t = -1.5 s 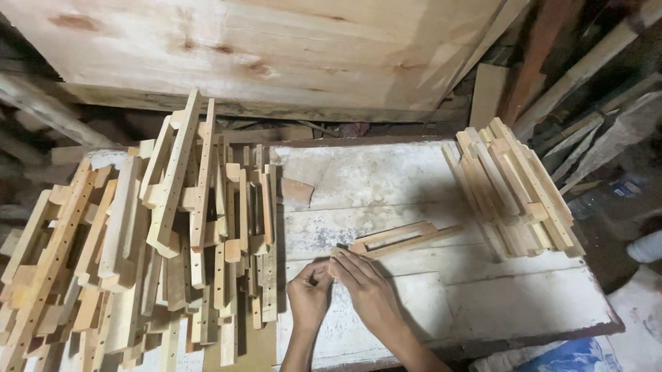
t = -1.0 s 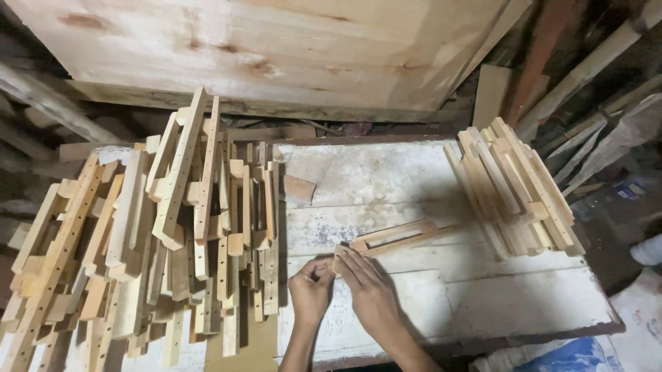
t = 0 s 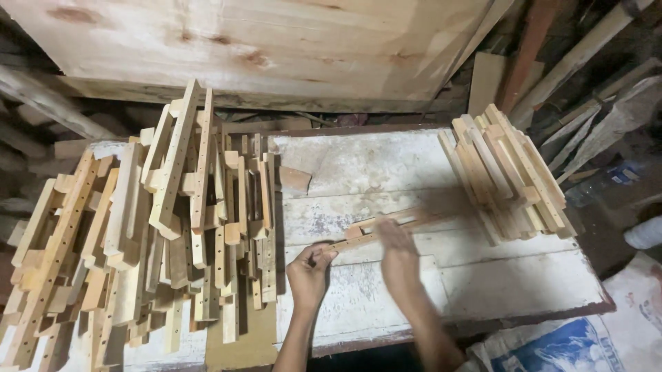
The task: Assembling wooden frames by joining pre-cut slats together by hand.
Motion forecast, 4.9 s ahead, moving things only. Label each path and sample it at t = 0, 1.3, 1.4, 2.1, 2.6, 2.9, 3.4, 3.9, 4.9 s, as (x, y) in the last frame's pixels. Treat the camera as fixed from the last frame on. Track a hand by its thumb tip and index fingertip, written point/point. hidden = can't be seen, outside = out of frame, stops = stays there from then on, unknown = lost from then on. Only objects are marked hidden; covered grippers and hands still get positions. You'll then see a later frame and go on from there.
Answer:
piece of sandpaper: (387, 224) (354, 232) (423, 214) (435, 211) (442, 211) (348, 231) (348, 229) (342, 230) (454, 221)
right hand: (405, 252)/(375, 223) (388, 260)/(351, 234) (428, 234)/(418, 217) (441, 234)/(429, 208) (446, 230)/(439, 206) (371, 259)/(340, 237) (355, 252)/(340, 241) (352, 260)/(335, 239) (458, 233)/(453, 218)

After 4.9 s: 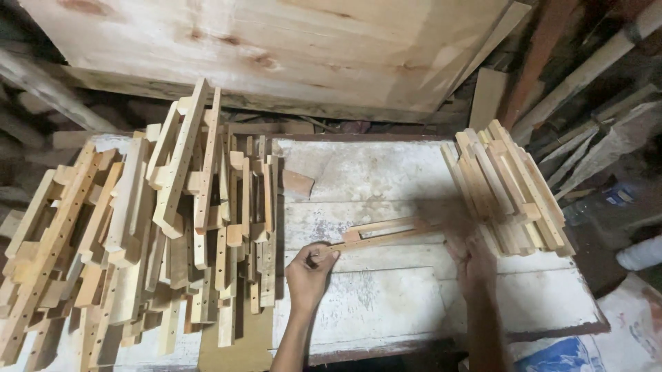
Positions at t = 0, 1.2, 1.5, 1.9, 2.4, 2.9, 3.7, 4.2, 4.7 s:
tan wooden slat frame: (385, 234) (399, 247) (383, 249) (388, 248) (391, 233) (516, 158) (533, 169) (546, 185) (546, 185)
piece of sandpaper: (455, 234) (365, 237) (409, 233) (451, 232) (460, 241) (503, 241) (577, 243) (486, 231) (384, 219)
left hand: (337, 254)/(331, 248) (326, 257)/(323, 251) (326, 258)/(324, 251) (326, 258)/(317, 248) (323, 229)/(311, 220) (474, 130)/(469, 116) (529, 131)/(513, 101) (516, 147)/(506, 127) (352, 222)/(352, 206)
right hand: (459, 245)/(454, 230) (389, 268)/(365, 238) (421, 257)/(401, 226) (453, 243)/(444, 225) (461, 248)/(459, 245) (561, 268)/(558, 253) (573, 248)/(567, 246) unknown

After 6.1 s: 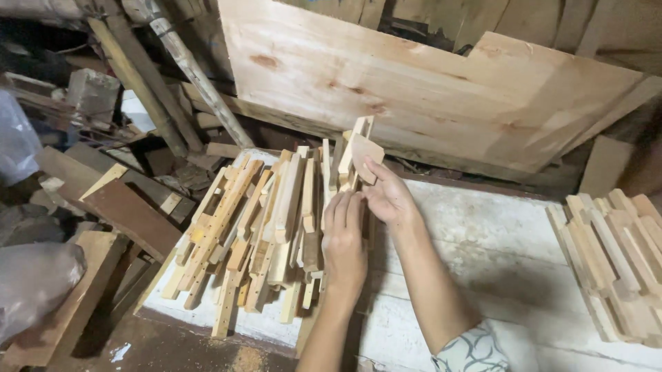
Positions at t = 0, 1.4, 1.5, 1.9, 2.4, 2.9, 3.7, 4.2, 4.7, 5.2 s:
piece of sandpaper: (366, 156) (477, 286) (490, 293) (438, 277) (451, 279) (431, 275) (539, 287) (546, 286) (542, 283) (547, 285)
pale wooden slat frame: (353, 155) (475, 277) (471, 281) (469, 280) (464, 282) (466, 276) (468, 279) stops
left hand: (355, 214)/(358, 195) (420, 291)/(420, 286) (408, 288)/(410, 285) (397, 283)/(405, 287) stops
right hand: (362, 159)/(366, 159) (478, 288)/(478, 283) (495, 298)/(495, 291) (461, 303)/(440, 273) (458, 294)/(451, 271) (458, 303)/(437, 276) (527, 309)/(517, 280) (535, 316)/(528, 276) (534, 312)/(522, 277) (538, 307)/(531, 277)

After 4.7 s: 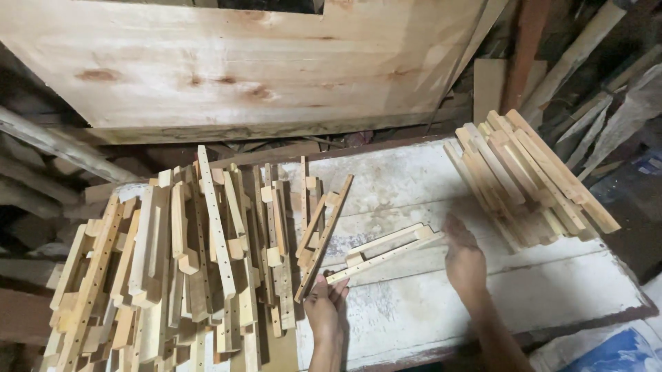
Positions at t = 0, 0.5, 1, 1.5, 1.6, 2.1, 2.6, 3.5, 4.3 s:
piece of sandpaper: (453, 224) (457, 226) (458, 224) (453, 224) (418, 235) (429, 235) (448, 232) (439, 233) (343, 264)
right hand: (454, 253)/(435, 226) (455, 248)/(441, 223) (451, 248)/(441, 226) (449, 249)/(438, 223) (422, 259)/(404, 236) (433, 254)/(419, 231) (441, 247)/(434, 230) (440, 252)/(427, 228) (372, 284)/(345, 265)

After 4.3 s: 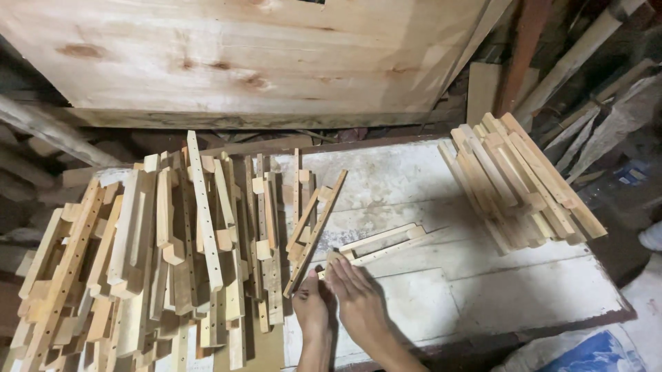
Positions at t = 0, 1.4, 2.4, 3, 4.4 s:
piece of sandpaper: (334, 259) (391, 221) (442, 242) (417, 234) (428, 231)
pale wooden slat frame: (378, 246) (377, 251) (376, 265) (375, 262) (379, 258)
left hand: (314, 270)/(324, 271) (326, 272)/(326, 269) (326, 283)/(323, 269) (328, 276)/(327, 267) (331, 275)/(331, 268)
right hand: (362, 281)/(336, 260) (407, 248)/(385, 229) (455, 243)/(453, 236) (414, 249)/(406, 231) (427, 252)/(413, 231)

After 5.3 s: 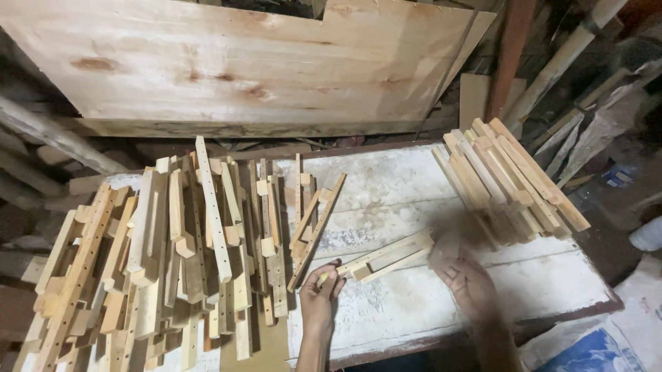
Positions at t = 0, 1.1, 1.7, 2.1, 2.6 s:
piece of sandpaper: (446, 251) (361, 259) (425, 236) (385, 245) (395, 240)
left hand: (336, 273)/(335, 267) (321, 270)/(325, 265) (320, 267)/(321, 261) stops
right hand: (451, 262)/(453, 251) (396, 271)/(364, 254) (425, 245)/(412, 229) (411, 264)/(373, 248) (413, 255)/(384, 241)

